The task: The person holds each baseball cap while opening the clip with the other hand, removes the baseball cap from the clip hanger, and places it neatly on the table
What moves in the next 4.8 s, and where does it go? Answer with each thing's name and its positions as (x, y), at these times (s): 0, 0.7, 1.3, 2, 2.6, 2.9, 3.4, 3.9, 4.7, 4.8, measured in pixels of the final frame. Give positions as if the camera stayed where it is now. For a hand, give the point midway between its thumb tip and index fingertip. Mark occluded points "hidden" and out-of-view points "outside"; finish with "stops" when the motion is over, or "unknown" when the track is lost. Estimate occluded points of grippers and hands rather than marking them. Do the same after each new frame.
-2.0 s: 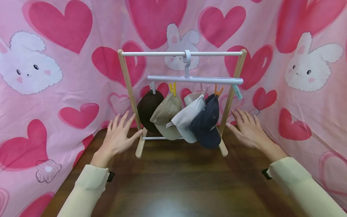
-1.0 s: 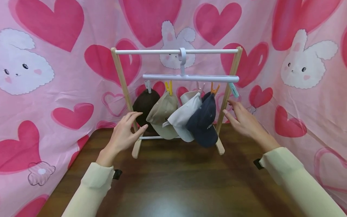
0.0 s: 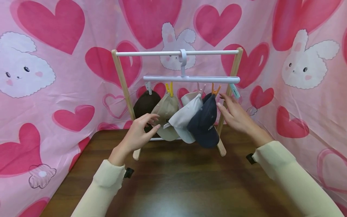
left hand: (159, 123) (173, 124) (185, 126) (192, 128) (196, 125) (195, 128) (195, 128) (195, 128) (191, 127) (189, 125)
right hand: (220, 98) (217, 93) (214, 93) (213, 95) (213, 95) (213, 95) (213, 95) (213, 93) stops

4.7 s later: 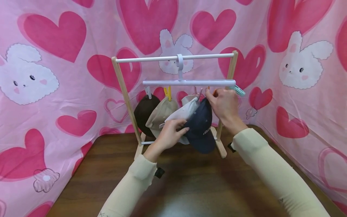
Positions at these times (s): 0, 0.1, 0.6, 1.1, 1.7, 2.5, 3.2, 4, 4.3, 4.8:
navy baseball cap: (200, 127) (198, 126) (195, 126) (194, 126) (194, 126) (196, 132) (199, 135) (210, 146) (212, 149) (214, 152)
left hand: (189, 129) (187, 127) (182, 123) (180, 122) (179, 120) (180, 123) (183, 127) (195, 138) (197, 141) (199, 145)

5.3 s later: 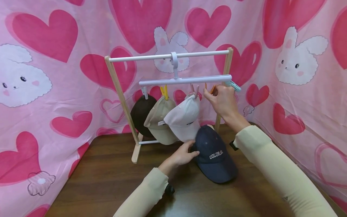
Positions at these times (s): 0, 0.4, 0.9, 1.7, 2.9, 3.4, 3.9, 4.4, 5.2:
left hand: (198, 147) (193, 149) (181, 144) (160, 120) (166, 122) (167, 122) (168, 122) (167, 123) (163, 123)
right hand: (207, 92) (207, 92) (206, 92) (207, 92) (203, 97) (195, 92) (192, 92) stops

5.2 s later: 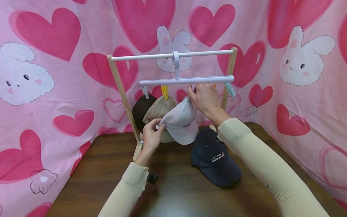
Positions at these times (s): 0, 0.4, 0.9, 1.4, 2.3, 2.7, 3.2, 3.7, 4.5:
white baseball cap: (181, 121) (182, 132) (186, 132) (190, 135) (188, 141) stops
beige baseball cap: (159, 111) (159, 111) (159, 111) (159, 111) (159, 111) (159, 111) (161, 116) (164, 116) (167, 117)
left hand: (165, 122) (166, 127) (171, 131) (177, 137) (169, 139) (157, 135) (143, 119) (146, 119) (149, 122)

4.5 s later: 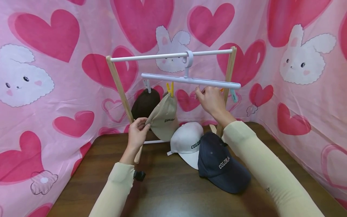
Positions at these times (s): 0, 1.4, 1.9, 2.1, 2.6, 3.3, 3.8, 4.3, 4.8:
beige baseball cap: (164, 119) (162, 122) (164, 123) (164, 123) (164, 123) (164, 123) (164, 123) (160, 129) (153, 134)
left hand: (149, 122) (147, 126) (149, 127) (149, 127) (149, 127) (150, 128) (150, 127) (144, 129) (134, 134)
right hand: (197, 91) (203, 90) (205, 88) (204, 89) (192, 94) (170, 95) (171, 94) (175, 93) (172, 96)

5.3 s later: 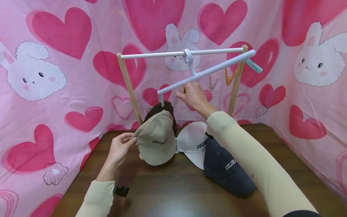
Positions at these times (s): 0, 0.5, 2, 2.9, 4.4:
beige baseball cap: (156, 139) (160, 147) (182, 179) stops
dark brown baseball cap: (160, 109) (160, 109) (160, 109) (167, 121) (162, 121)
lavender clip hanger: (201, 75) (201, 75) (203, 75) (209, 75) (216, 75)
left hand: (136, 138) (139, 145) (162, 163) (155, 117) (150, 122)
right hand: (181, 94) (182, 94) (184, 95) (190, 97) (200, 95)

